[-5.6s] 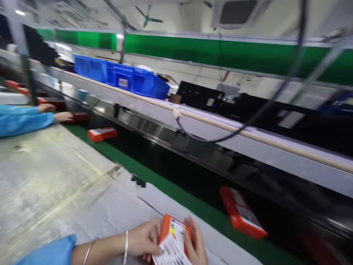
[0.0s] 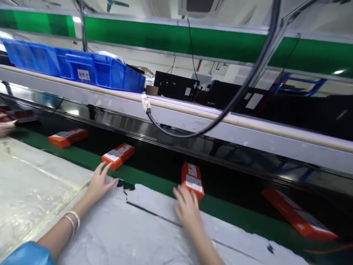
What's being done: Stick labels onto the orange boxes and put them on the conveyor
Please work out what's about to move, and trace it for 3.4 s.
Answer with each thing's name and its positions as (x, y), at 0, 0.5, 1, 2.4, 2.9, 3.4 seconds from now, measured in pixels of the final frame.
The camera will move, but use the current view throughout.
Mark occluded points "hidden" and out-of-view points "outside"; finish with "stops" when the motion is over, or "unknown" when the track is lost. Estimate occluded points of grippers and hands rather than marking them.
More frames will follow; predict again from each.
orange box: (118, 156) (138, 194) outside outside stops
white barcode label: hidden hidden outside (174, 260) outside outside

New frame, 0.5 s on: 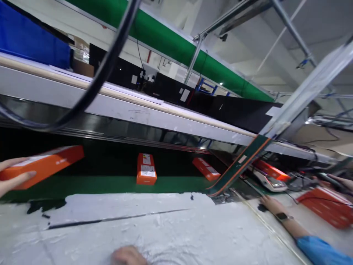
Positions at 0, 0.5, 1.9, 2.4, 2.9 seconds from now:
orange box: (65, 202) (122, 258) outside stops
white barcode label: hidden outside (110, 253) outside outside

